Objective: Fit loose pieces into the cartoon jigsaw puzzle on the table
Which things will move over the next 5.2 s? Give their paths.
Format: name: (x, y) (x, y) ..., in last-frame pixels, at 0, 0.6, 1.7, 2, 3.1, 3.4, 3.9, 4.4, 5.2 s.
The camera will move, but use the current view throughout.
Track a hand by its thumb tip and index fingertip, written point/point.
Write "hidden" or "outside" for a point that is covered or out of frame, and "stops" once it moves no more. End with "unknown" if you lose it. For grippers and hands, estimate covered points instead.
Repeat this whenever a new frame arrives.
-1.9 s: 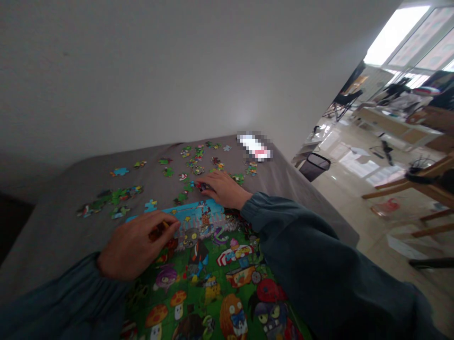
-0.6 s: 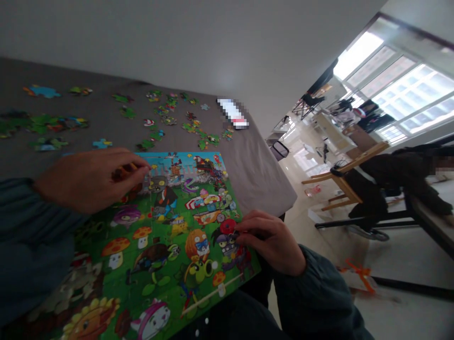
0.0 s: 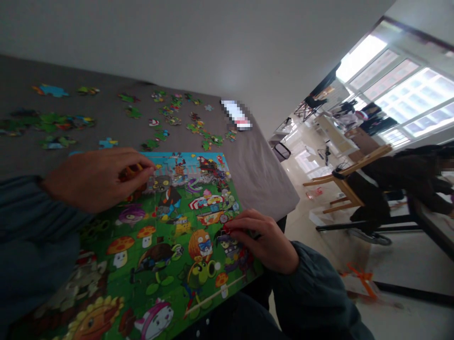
light blue puzzle piece: (108, 143) (108, 143) (108, 143) (108, 143) (168, 165) (167, 173) (137, 147) (136, 155) (144, 158)
left hand: (150, 174)/(147, 173) (151, 175)/(147, 174) (131, 152)/(115, 166) (53, 114)/(53, 126) (162, 164)/(154, 166) (167, 176)/(156, 174) (138, 152)/(136, 150) (147, 156)/(135, 156) (140, 156)/(144, 161)
right hand: (232, 234)/(223, 228) (225, 276)/(222, 243) (213, 140)/(205, 140) (205, 141)/(198, 139) (183, 163)/(176, 156) (172, 172)/(170, 175) (177, 161)/(168, 161) (179, 163)/(170, 165) (181, 165)/(170, 168)

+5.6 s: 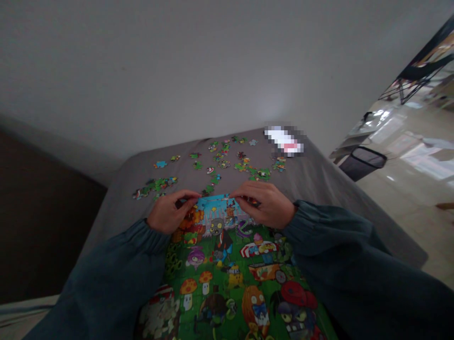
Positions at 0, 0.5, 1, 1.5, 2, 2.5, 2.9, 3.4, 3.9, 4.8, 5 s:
light blue puzzle piece: (201, 200) (199, 196) (203, 198) (208, 199) (210, 199) stops
left hand: (202, 199)/(200, 199) (200, 195)/(194, 193) (206, 198)/(198, 196) (211, 202)/(205, 199) (208, 199)/(211, 201) (218, 214)/(216, 204) (221, 208)/(218, 199) (215, 215)/(220, 203) (215, 218)/(220, 207) (209, 215)/(216, 199) (198, 217)/(201, 188)
right hand: (238, 200)/(230, 201) (247, 186)/(238, 187) (255, 177)/(248, 176) (251, 181)/(244, 182) (250, 184)/(243, 184) (249, 186)/(242, 187) (248, 187)/(241, 188) (245, 194)/(239, 195) (244, 197)/(239, 197) (248, 172)/(249, 167) (253, 171)/(255, 168)

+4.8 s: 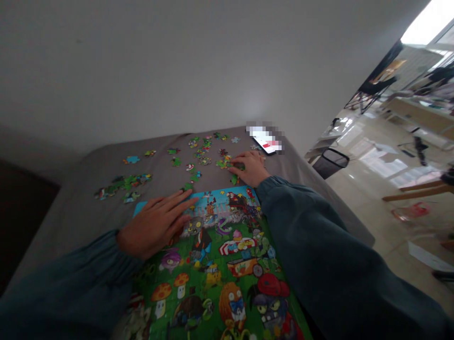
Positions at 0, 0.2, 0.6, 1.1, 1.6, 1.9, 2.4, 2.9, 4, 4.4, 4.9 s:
green puzzle piece: (238, 166) (236, 168) (183, 246) (200, 306) (202, 305) (203, 302) (205, 305) (204, 308) (209, 307) hidden hidden
left hand: (187, 215)/(196, 198) (173, 217)/(179, 186) (185, 259)/(189, 205) (201, 318)/(214, 231) (201, 309)/(214, 228) unknown
right hand: (231, 170)/(231, 165) (235, 169)/(237, 166) (205, 236)/(202, 233) (212, 314)/(212, 316) (211, 309)/(209, 305) (213, 302)/(210, 302) (214, 305)/(210, 300) (217, 312)/(213, 305) (230, 185)/(231, 183) (241, 306)/(225, 294) (242, 306)/(229, 302)

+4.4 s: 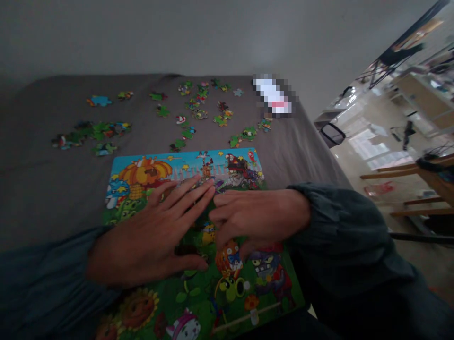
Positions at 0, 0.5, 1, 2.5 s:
right hand: (235, 261)/(219, 251) (236, 261)/(222, 257) (225, 261)/(219, 250) (230, 269)/(218, 233)

